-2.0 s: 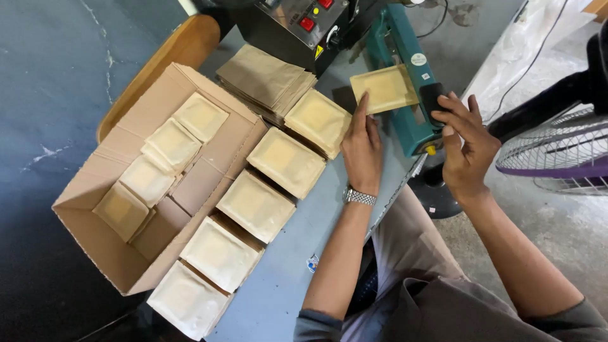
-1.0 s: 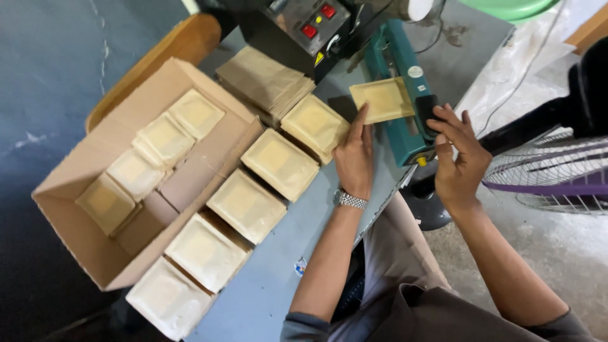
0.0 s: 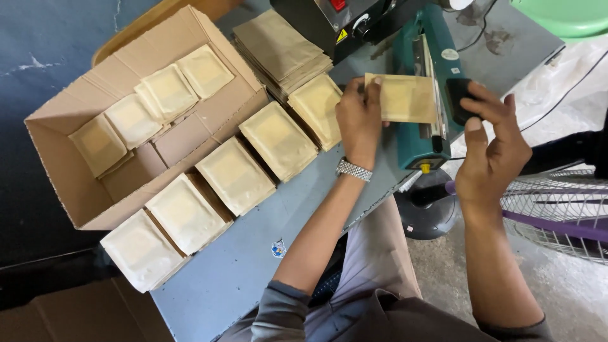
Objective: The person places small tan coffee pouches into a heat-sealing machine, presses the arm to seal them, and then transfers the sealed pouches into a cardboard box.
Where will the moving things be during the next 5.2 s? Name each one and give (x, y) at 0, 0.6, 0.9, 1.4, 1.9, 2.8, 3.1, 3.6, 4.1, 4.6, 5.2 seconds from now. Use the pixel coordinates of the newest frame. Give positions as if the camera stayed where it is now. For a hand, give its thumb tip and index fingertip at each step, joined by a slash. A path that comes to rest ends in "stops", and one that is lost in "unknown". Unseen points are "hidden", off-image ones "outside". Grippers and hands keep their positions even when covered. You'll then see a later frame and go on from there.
tan coffee pouch: (402, 98) (400, 92) (397, 92) (393, 93) (387, 95) (391, 92) (389, 92) (390, 92) (393, 92) (395, 92) (398, 96)
teal heat sealer arm with black handle: (449, 62) (441, 76) (441, 77) (441, 77) (442, 77) (443, 77) (443, 76) (442, 77) (439, 77) (439, 77) (442, 74)
left hand: (377, 79)/(376, 83) (377, 81)/(361, 66) (374, 106)/(372, 85) (373, 111)/(375, 91) (369, 113)/(369, 92) (371, 110)/(372, 91) (369, 110)/(372, 91) (369, 110)/(372, 90) (374, 109)/(377, 89) (389, 113)/(391, 89) (387, 124)/(388, 91)
right hand: (474, 115)/(462, 106) (454, 142)/(447, 133) (451, 142)/(443, 135) (446, 144)/(441, 136) (444, 144)/(439, 136) (444, 142)/(441, 134) (444, 142)/(441, 134) (443, 141)/(441, 134) (446, 142)/(441, 135) (447, 143)/(443, 134) (461, 139)/(453, 124)

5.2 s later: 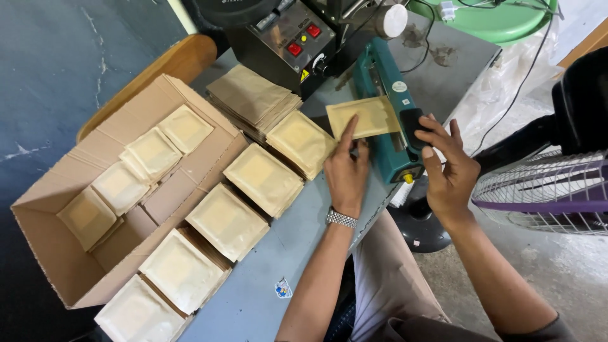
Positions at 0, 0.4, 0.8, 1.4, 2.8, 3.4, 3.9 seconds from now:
tan coffee pouch: (364, 118) (347, 117) (297, 167) (193, 230) (165, 220) (141, 208) (151, 196)
teal heat sealer arm with black handle: (400, 91) (407, 77) (407, 76) (407, 76) hidden hidden hidden
left hand: (361, 144)/(354, 115) (331, 143)/(337, 133) (286, 194)/(301, 186) (150, 224)/(171, 231) (149, 250)/(176, 237) (150, 240)/(142, 229) (154, 244)/(153, 225)
right hand: (427, 144)/(416, 132) (447, 129)/(443, 111) (299, 161)/(296, 149) (159, 215)/(174, 211) (187, 194)/(205, 218) (176, 220)/(175, 211) (178, 214)/(180, 200)

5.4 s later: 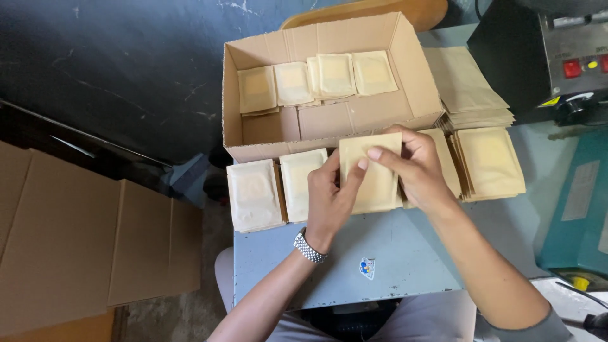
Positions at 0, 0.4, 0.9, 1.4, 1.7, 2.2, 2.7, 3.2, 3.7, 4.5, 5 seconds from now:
tan coffee pouch: (371, 173) (365, 174) (369, 173) (348, 135) (367, 120) (382, 162) (363, 157) (378, 152) (525, 142) (492, 160) (484, 152)
left hand: (359, 161)/(357, 169) (337, 150)/(348, 164) (337, 152)/(347, 165) (321, 140)/(328, 142) (352, 148)/(346, 135) (340, 141)/(332, 121) (318, 138)/(298, 117) (307, 137)/(308, 118) (382, 179)/(381, 159) (379, 180)/(379, 167) (383, 179)/(380, 165)
right hand: (370, 154)/(377, 155) (382, 139)/(383, 159) (384, 135)/(386, 160) (368, 146)/(368, 170) (378, 135)/(382, 139) (375, 140)/(379, 137) (361, 163)/(358, 150) (372, 153)/(380, 135) (557, 136)/(569, 118) (509, 153)/(507, 141) (514, 148)/(512, 136)

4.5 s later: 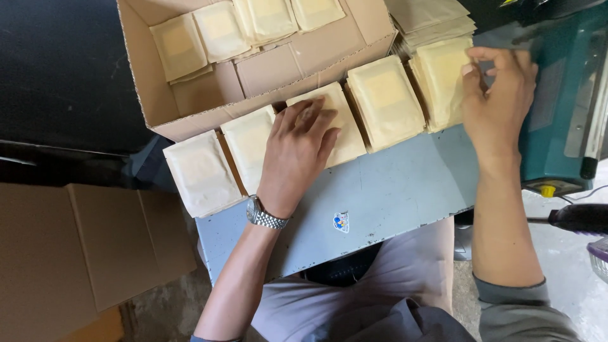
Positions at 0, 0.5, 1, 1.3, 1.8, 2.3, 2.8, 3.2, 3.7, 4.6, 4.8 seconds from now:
tan coffee pouch: (270, 15) (270, 15) (270, 15) (270, 15) (270, 15) (260, 10) outside (253, 7) (326, 98) (406, 117) (476, 115)
left hand: (335, 129)/(332, 114) (338, 127)/(332, 112) (288, 103)/(279, 89) (285, 106)/(277, 94) (285, 106)/(275, 95) (285, 106)/(274, 99) (286, 108)/(277, 100) (224, 95)/(182, 65) (290, 111)/(288, 103) (372, 111)/(371, 105) (448, 94)/(441, 108)
right hand: (473, 68)/(471, 54) (478, 61)/(475, 46) (347, 16)/outside (316, 30)/(297, 0) (286, 43)/(267, 6) (283, 33)/(279, 27) outside outside (367, 54)/(360, 76) (484, 158)/(486, 151) outside

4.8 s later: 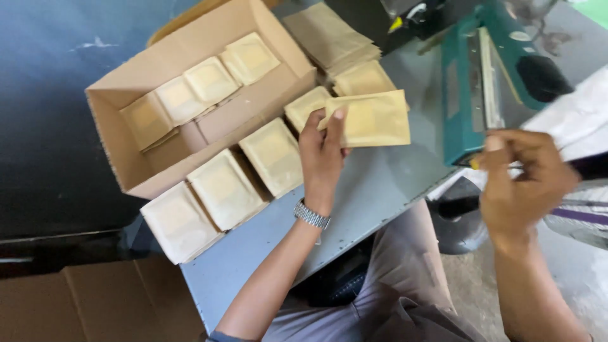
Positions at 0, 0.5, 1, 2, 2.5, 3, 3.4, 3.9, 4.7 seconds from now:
tan coffee pouch: (368, 120) (465, 102) (459, 83) (466, 74) (461, 75) (461, 76) (462, 79) (471, 81) (460, 90)
teal heat sealer arm with black handle: (523, 47) (533, 46) (517, 62) (511, 62) (506, 63) (507, 63) (510, 62) (521, 57) (528, 50)
left hand: (339, 110)/(344, 121) (438, 86)/(436, 102) (439, 69)/(434, 76) (446, 90)/(426, 65) (440, 93)/(423, 69) (441, 93)/(424, 69) (456, 105)/(438, 68) (446, 95)/(460, 79) (443, 69)/(437, 83)
right hand: (497, 132)/(495, 132) (562, 108)/(570, 81) (509, 145)/(530, 119) (506, 145)/(521, 121) (512, 158)/(517, 121) (512, 160)/(519, 121) (517, 158)/(522, 121) (536, 137)/(537, 114) (547, 121)/(544, 104)

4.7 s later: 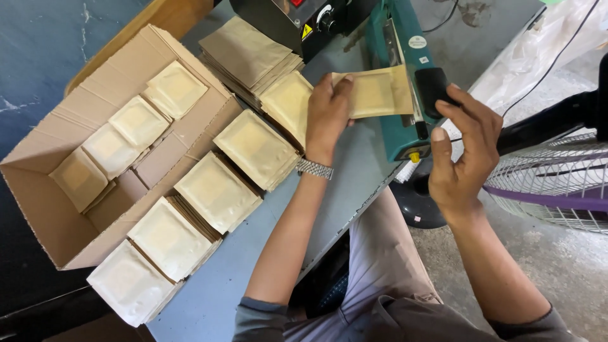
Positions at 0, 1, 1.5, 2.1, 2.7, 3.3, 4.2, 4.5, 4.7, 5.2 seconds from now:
tan coffee pouch: (372, 93) (375, 86) (373, 87) (373, 89) (372, 90) (375, 93) (256, 158) (184, 205) (163, 221) (172, 223)
teal heat sealer arm with black handle: (418, 48) (415, 58) (414, 59) (414, 60) (412, 60) (416, 60) (411, 48) (411, 48) hidden hidden
left hand: (349, 77)/(349, 90) (350, 101)/(345, 77) (353, 106)/(345, 83) (354, 109)/(347, 87) (351, 112)/(348, 89) (361, 117)/(361, 87) (257, 195)/(191, 188) (143, 214)/(158, 199) (115, 216)/(140, 220) (128, 220)/(151, 222)
right hand: (440, 127)/(438, 106) (439, 148)/(429, 121) (441, 152)/(427, 125) (441, 153)/(430, 126) (439, 153)/(430, 127) (441, 153)/(431, 124) (264, 159)/(264, 139) (158, 186)/(186, 193) (127, 206)/(141, 200) (155, 188)/(172, 195)

